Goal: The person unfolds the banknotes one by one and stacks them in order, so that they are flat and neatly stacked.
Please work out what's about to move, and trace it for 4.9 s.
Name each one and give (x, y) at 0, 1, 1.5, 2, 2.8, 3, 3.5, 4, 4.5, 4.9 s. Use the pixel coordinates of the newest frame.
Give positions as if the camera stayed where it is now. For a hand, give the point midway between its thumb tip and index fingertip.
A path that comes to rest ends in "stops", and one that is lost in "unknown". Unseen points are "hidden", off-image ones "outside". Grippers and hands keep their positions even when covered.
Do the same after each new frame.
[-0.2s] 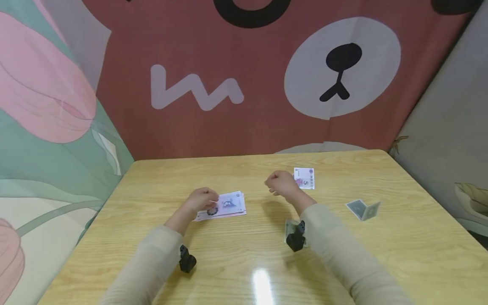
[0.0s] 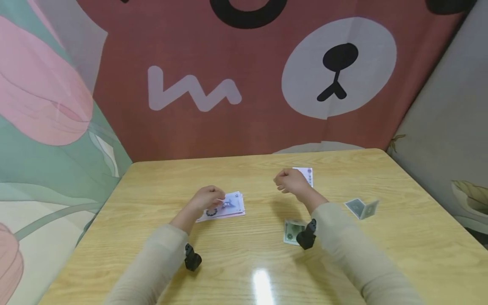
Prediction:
purple 5 banknote: (306, 175) (306, 175) (306, 175) (302, 178) (299, 181) (295, 185) (287, 189) (287, 181) (285, 181) (282, 181)
left hand: (225, 195) (263, 190) (275, 190) (283, 186) (286, 181) (284, 181) (284, 179) (283, 172) (277, 170) (272, 169)
right hand: (277, 179) (311, 186) (316, 185) (315, 180) (312, 185) (308, 188) (299, 189) (296, 189) (299, 193) (295, 195)

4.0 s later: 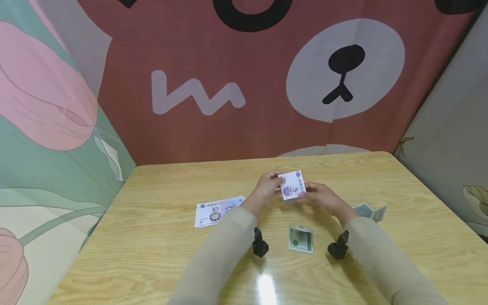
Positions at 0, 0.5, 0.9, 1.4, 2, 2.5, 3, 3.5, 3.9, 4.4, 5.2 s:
purple 5 banknote: (292, 186) (290, 185) (287, 185) (284, 188) (279, 193) (271, 198) (261, 202) (252, 200) (242, 200) (230, 201) (222, 209)
left hand: (288, 176) (282, 174) (277, 173) (267, 178) (258, 187) (248, 195) (238, 201) (229, 202) (219, 201) (209, 204) (200, 211)
right hand: (301, 194) (304, 197) (301, 199) (301, 200) (301, 195) (295, 199) (287, 200) (277, 196) (266, 196) (254, 197) (246, 204)

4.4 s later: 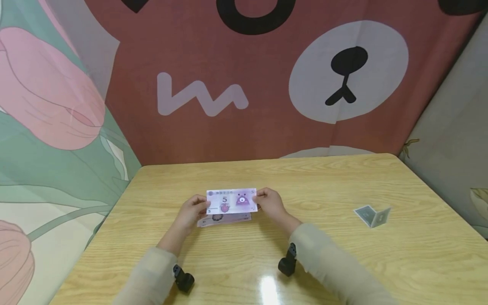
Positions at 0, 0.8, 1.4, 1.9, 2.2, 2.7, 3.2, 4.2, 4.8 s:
purple 5 banknote: (232, 201) (224, 208) stops
left hand: (211, 204) (203, 211) (203, 213) (204, 214) (204, 214) (203, 213) (203, 211) (224, 212) (242, 219)
right hand: (256, 197) (248, 204) (249, 205) (249, 207) (250, 207) (250, 207) (251, 203) (280, 206) (296, 213)

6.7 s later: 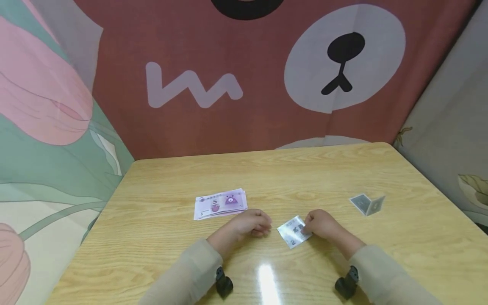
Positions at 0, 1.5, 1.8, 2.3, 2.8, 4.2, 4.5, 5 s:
green 2 banknote: (294, 231) (274, 206) (273, 207) (264, 208) (262, 210) (247, 208) (241, 203) (233, 198)
left hand: (273, 224) (267, 207) (266, 207) (257, 209) (245, 211) (224, 208) (219, 203) (212, 199)
right hand: (307, 230) (283, 202) (284, 199) (282, 202) (282, 208) (273, 205) (265, 201) (257, 195)

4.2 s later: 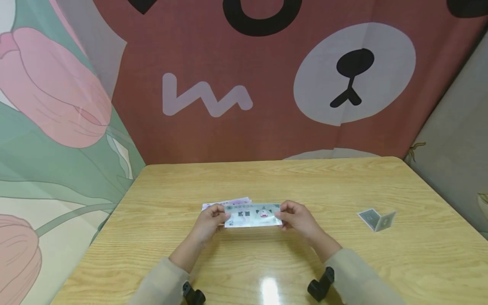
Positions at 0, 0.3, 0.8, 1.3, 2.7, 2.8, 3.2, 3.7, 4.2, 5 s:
green 2 banknote: (253, 215) (247, 210) (240, 205) (231, 208) (228, 210) stops
left hand: (231, 215) (226, 210) (219, 205) (212, 208) (207, 213) (207, 213) (206, 212) (205, 211) (221, 208) (247, 211)
right hand: (279, 214) (271, 209) (263, 204) (253, 206) (251, 208) (252, 208) (252, 209) (255, 208) (267, 205) (300, 206)

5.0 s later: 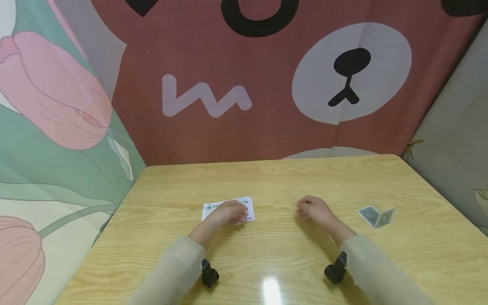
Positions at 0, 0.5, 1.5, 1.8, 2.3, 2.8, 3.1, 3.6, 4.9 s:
gray banknote with white border: (376, 217) (376, 217) (378, 218) (388, 217) (389, 217) (388, 218) (382, 215) (368, 214) (345, 209)
left hand: (247, 210) (269, 209) (293, 214) (297, 213) (313, 216) (332, 221) (343, 221) (352, 219) (330, 211)
right hand: (300, 204) (327, 204) (378, 192) (389, 196) (402, 203) (395, 210) (389, 208) (376, 204) unknown

